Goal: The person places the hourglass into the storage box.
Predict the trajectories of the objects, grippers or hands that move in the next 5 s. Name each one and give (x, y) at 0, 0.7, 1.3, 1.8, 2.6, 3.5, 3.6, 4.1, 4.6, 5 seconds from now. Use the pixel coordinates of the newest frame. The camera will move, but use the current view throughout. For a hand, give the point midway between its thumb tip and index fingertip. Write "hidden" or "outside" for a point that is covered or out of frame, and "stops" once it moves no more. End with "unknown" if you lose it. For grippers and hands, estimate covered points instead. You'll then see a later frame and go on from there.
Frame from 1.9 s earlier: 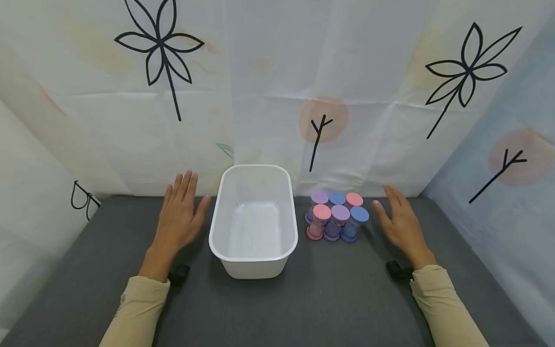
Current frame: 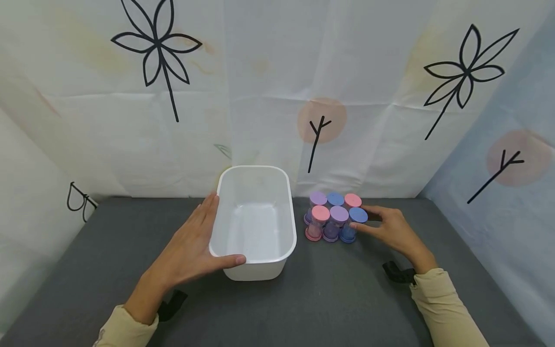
blue hourglass: (353, 226) (354, 225) (364, 218) (357, 216) (293, 174) (239, 173) (238, 176) (237, 186) (241, 192) (241, 198)
right hand: (357, 217) (355, 219) (366, 210) (361, 207) (291, 160) (228, 159) (228, 162) (227, 173) (231, 182) (232, 189)

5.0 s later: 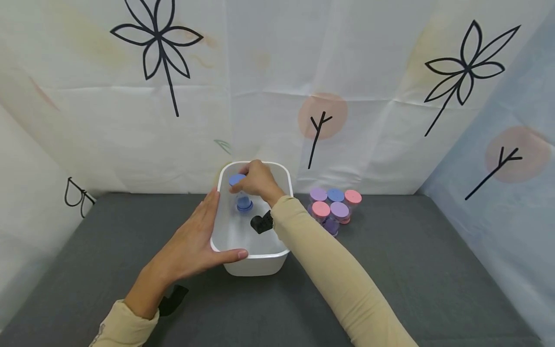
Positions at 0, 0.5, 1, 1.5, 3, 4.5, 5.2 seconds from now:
right hand: (232, 185) (233, 188) (235, 189) (235, 189) (256, 163) (345, 187) (361, 189)

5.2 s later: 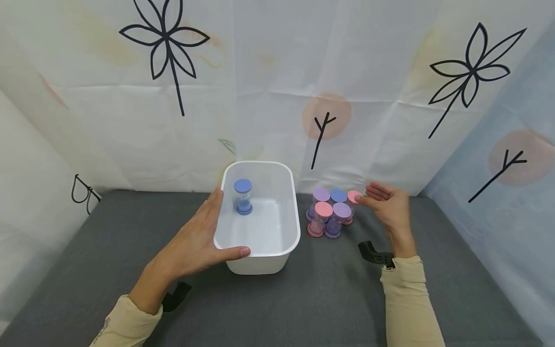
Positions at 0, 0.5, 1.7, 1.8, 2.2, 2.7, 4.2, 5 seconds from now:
pink hourglass: (351, 206) (352, 206) (364, 195) (367, 192) (378, 186) (354, 189) (244, 165) (241, 188)
right hand: (364, 190) (356, 195) (367, 184) (372, 181) (380, 171) (357, 172) (236, 146) (228, 171)

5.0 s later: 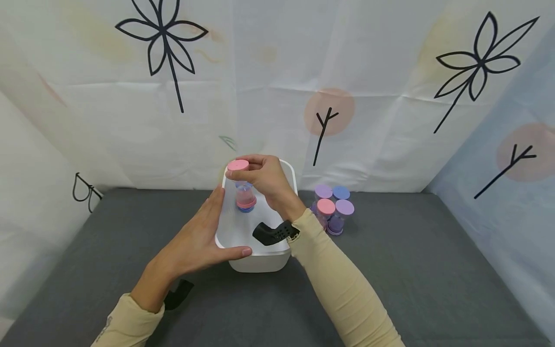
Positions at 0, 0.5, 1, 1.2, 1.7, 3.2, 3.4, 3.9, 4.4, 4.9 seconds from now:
pink hourglass: (242, 186) (241, 199) (241, 207) (241, 209) stops
right hand: (229, 168) (226, 189) (229, 199) (229, 201) (230, 201) (234, 202) (233, 198) (233, 184) (260, 177) (312, 191)

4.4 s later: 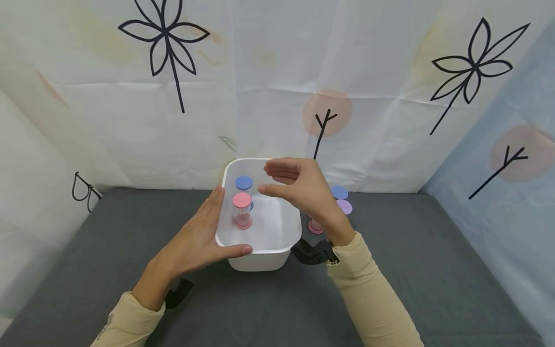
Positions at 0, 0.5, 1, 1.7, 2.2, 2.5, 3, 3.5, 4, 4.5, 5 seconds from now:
purple hourglass: (342, 212) (342, 212) (342, 212) (342, 212) (338, 217) (339, 216) (339, 217) (348, 214) (358, 202) (342, 197) (305, 201)
right hand: (261, 176) (312, 191) (337, 187) (345, 196) (341, 204) (339, 206) (338, 210) (345, 207) (355, 193) (340, 193) (302, 201)

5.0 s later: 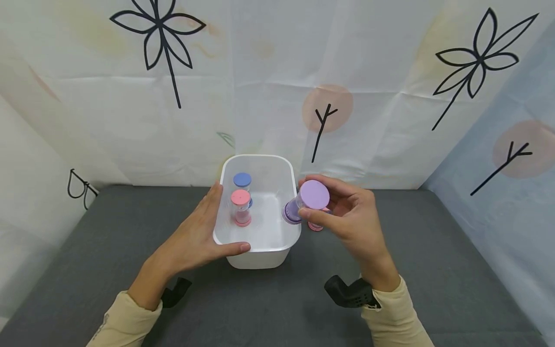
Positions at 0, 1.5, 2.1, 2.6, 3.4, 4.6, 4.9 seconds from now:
purple hourglass: (304, 203) (251, 228) (246, 227) (244, 229) (243, 224) stops
right hand: (302, 199) (238, 227) (237, 227) (236, 229) (236, 226) (241, 199) (261, 194)

